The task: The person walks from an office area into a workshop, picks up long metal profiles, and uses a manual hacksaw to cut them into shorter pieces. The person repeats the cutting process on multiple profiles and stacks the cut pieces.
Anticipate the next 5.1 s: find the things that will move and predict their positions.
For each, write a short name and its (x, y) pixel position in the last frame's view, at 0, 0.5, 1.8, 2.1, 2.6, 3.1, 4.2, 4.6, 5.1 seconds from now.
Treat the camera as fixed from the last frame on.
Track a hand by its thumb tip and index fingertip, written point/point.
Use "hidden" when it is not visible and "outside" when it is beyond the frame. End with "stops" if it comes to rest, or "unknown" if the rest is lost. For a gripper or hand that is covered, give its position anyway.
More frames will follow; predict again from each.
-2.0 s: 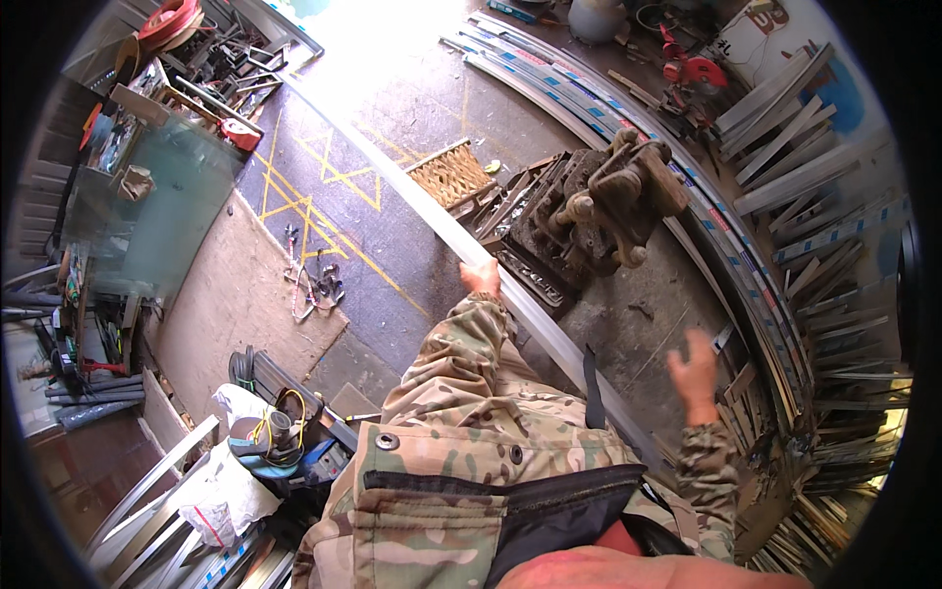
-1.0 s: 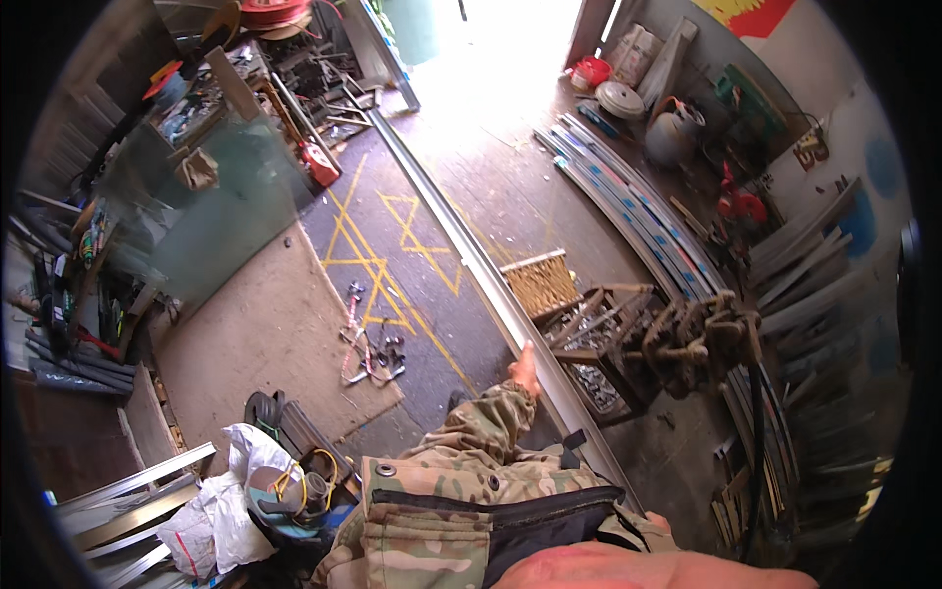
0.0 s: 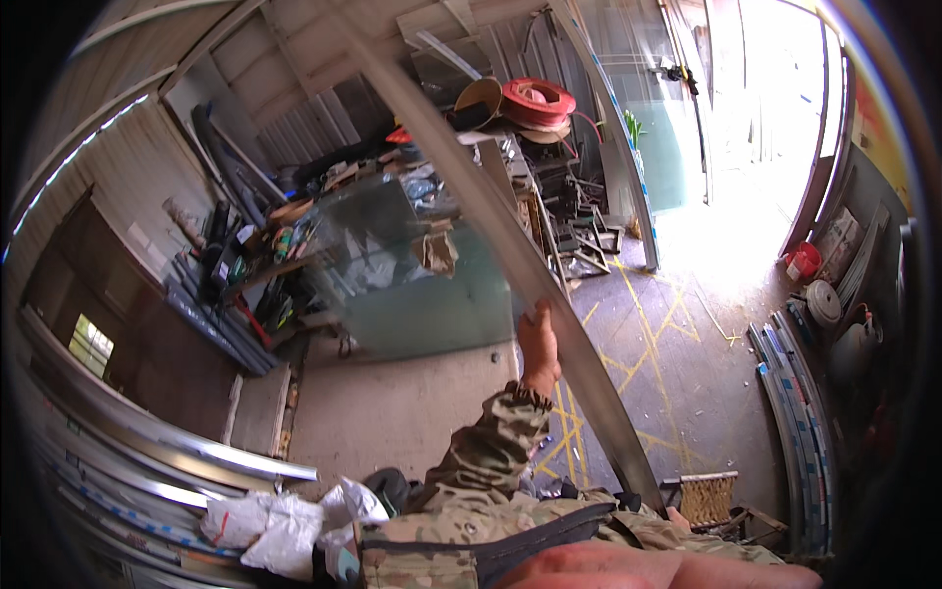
long silver aluminium profile: (523, 265) (568, 192) (600, 89) (603, 120) (597, 144) (599, 151) hidden hidden hidden
left hand: (542, 299)/(545, 302) (580, 211)/(581, 214) (591, 69)/(582, 68) (579, 75)/(575, 83) (585, 112)/(581, 120) (590, 126)/(586, 130) (695, 265)/(693, 273) (740, 353)/(731, 356) (631, 400)/(631, 392)
right hand: (658, 523)/(665, 516) (660, 443)/(665, 450) (655, 192)/(658, 200) (664, 215)/(668, 220) (674, 261)/(675, 273) (667, 261)/(667, 273) (552, 265)/(548, 270) (531, 244)/(532, 242) (499, 244)/(505, 243)

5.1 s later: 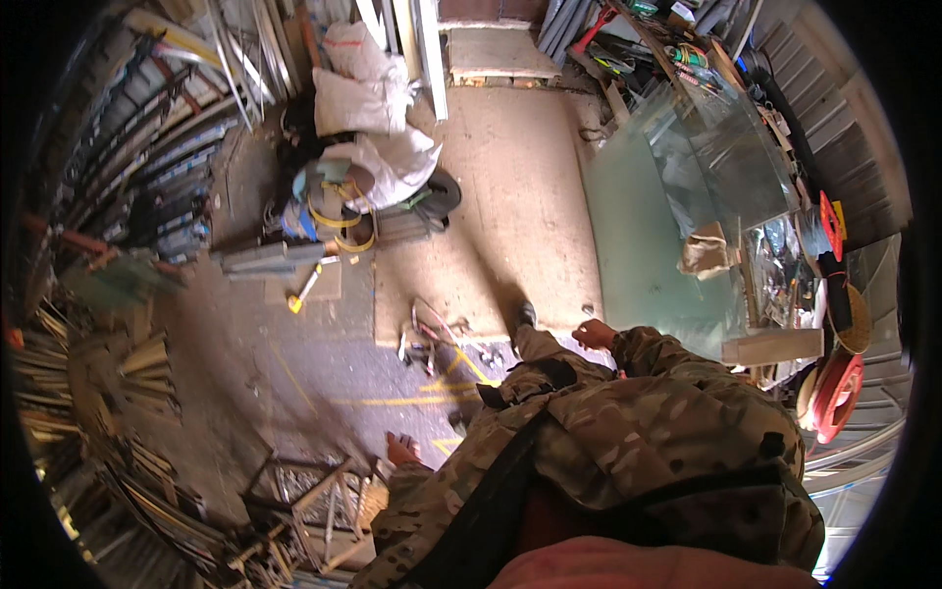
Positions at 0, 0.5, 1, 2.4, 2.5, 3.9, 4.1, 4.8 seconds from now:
long silver aluminium profile: (430, 37) (430, 37) (430, 37) outside outside (229, 240) (225, 316) (216, 425)
left hand: (381, 432)/(395, 434) (393, 304)/(401, 314) (364, 174)/(373, 178) (472, 146)/(481, 154) (472, 145)/(480, 152) (533, 309)/(521, 308) (528, 350)/(515, 348) (408, 472)/(394, 462)
right hand: (569, 333)/(577, 340) (572, 199)/(578, 206) (563, 145)/(569, 156) outside outside (239, 210)/(249, 249) (237, 316)/(257, 337) (239, 435)/(252, 435)

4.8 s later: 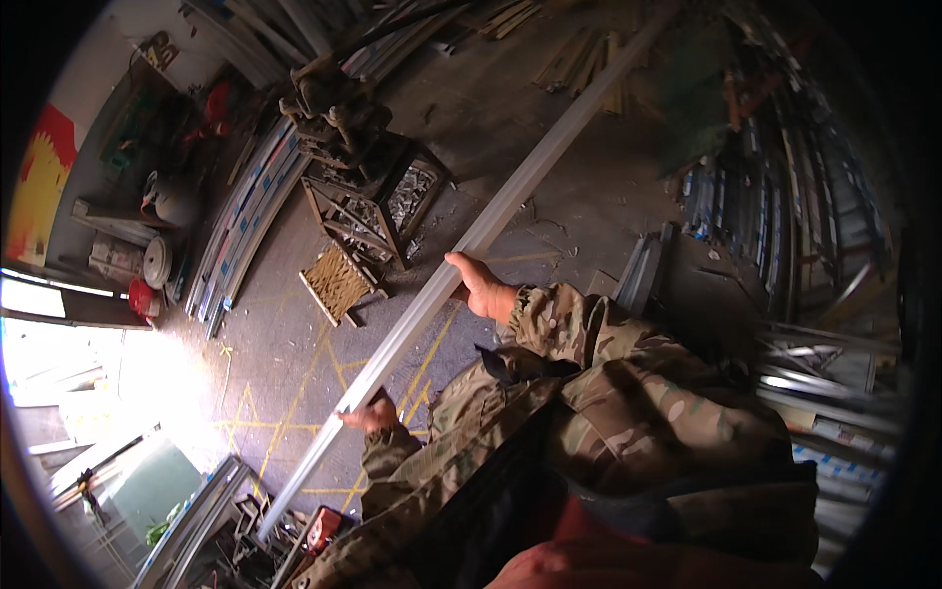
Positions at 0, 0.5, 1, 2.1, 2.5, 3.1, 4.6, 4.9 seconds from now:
long silver aluminium profile: (468, 250) (444, 213) (416, 187) (392, 166) (393, 161) (391, 158) (430, 138) (440, 139)
long black lever handle of the press: (412, 18) (412, 18) (412, 18) outside outside (421, 18) outside outside
left hand: (335, 411)/(354, 387) (388, 233)/(406, 218) (367, 190)/(384, 188) (360, 170)/(374, 172) (362, 164)/(376, 166) (361, 159)/(376, 163) (414, 129)/(421, 130) (372, 216)/(380, 222)
right hand: (450, 254)/(447, 261) (450, 177)/(446, 193) (439, 40)/(429, 35) outside outside (502, 8)/(503, 3) (450, 96)/(431, 104) (489, 48)/(481, 53)

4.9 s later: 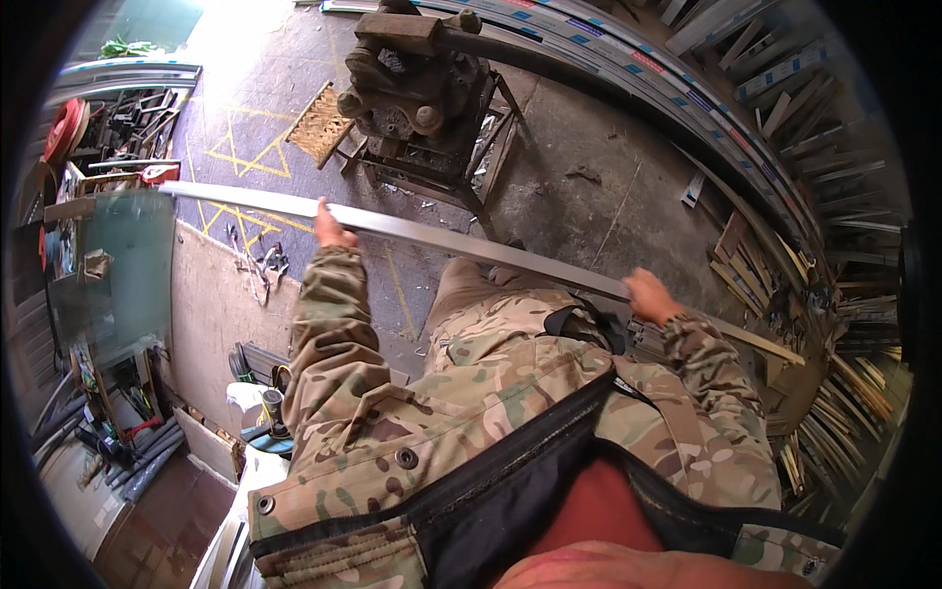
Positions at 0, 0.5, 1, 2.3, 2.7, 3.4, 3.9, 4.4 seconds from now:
long silver aluminium profile: (464, 244) (496, 240) (507, 222) (516, 194) (513, 191) (520, 202) (528, 206) (535, 208)
long black lever handle of the press: (618, 88) (618, 88) (618, 88) (694, 79) (728, 50) (655, 145) (722, 106) (691, 91)
left hand: (322, 196)/(335, 199) (400, 204)/(419, 211) (320, 161)/(339, 163) (350, 132)/(367, 140) (357, 126)/(374, 141) (352, 132)/(368, 154) (354, 133)/(370, 150) (349, 138)/(366, 138)
right hand: (632, 299)/(627, 285) (610, 283)/(611, 275) (674, 295)/(681, 290) (835, 216)/(843, 212) unknown

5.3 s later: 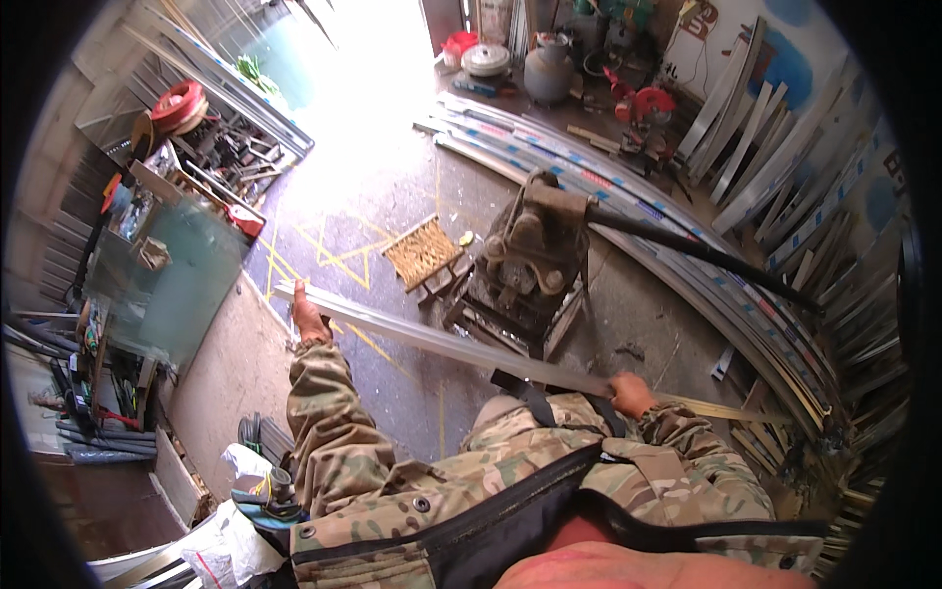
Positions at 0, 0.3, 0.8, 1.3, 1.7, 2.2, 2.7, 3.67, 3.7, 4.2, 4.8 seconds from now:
long silver aluminium profile: (478, 353) (435, 333) (430, 315) (419, 342) (420, 347) (406, 345) (493, 357) (424, 304) (423, 305) (404, 288) (395, 286)
left hand: (298, 283)/(314, 283) (342, 290)/(341, 289) (575, 373)/(560, 348) (377, 335)/(405, 311) (315, 319)/(333, 281) (247, 284)/(274, 255) (472, 331)/(470, 335) (359, 257)/(347, 260) (359, 257)/(347, 261) (375, 255)/(362, 264) (374, 257)/(360, 262)
right hand: (611, 396)/(612, 387) (556, 378)/(556, 370) (477, 361)/(477, 323) (638, 429)/(639, 404) (628, 440)/(634, 416) (632, 431)/(636, 412) (636, 431)/(640, 417) (593, 404)/(595, 392) (590, 405)/(593, 393) (572, 404)/(579, 388) (585, 400)/(588, 393)

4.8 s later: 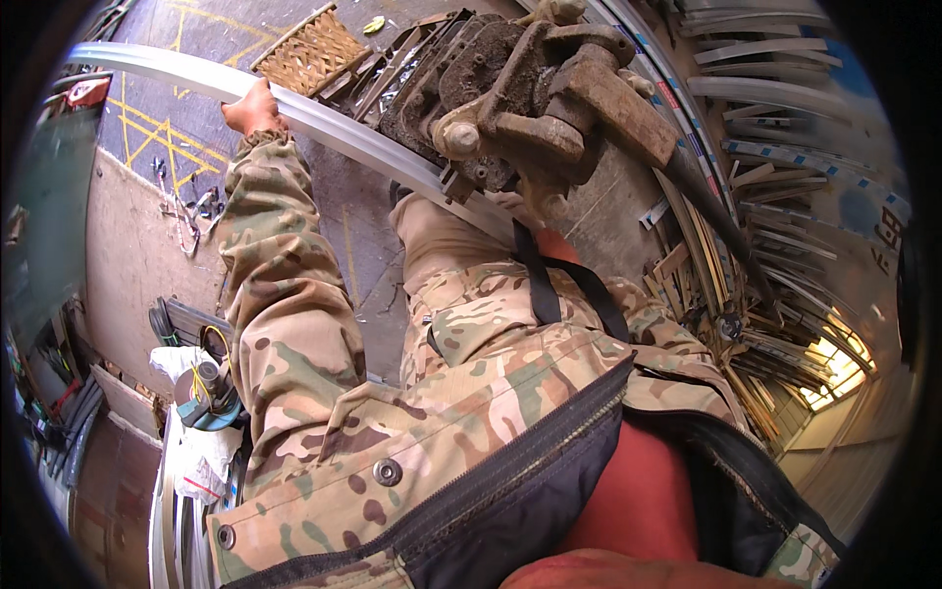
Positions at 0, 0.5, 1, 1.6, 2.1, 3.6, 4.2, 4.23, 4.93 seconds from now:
long silver aluminium profile: (294, 112) (294, 124) (290, 120) (294, 118) (306, 120) (332, 127) (258, 118) (252, 118) (174, 10)
long black lever handle of the press: (729, 228) (729, 228) (729, 228) (754, 236) (777, 254) (707, 218) (707, 218) (707, 218) hidden
left hand: (263, 77)/(243, 89) (261, 91)/(237, 98) (261, 86)/(236, 98) (263, 84)/(240, 98) (266, 85)/(244, 98) (352, 123)/(333, 127) (402, 232)/(406, 236) (370, 211)/(379, 214) (193, 58)/(215, 74)
right hand: (533, 246)/(536, 237) (531, 257)/(535, 244) (591, 281)/(584, 260) (789, 310)/(798, 302) (809, 364)/(818, 357) (562, 299)/(586, 255) (481, 291)/(487, 313) (468, 291)/(481, 312) (335, 176)/(363, 203)

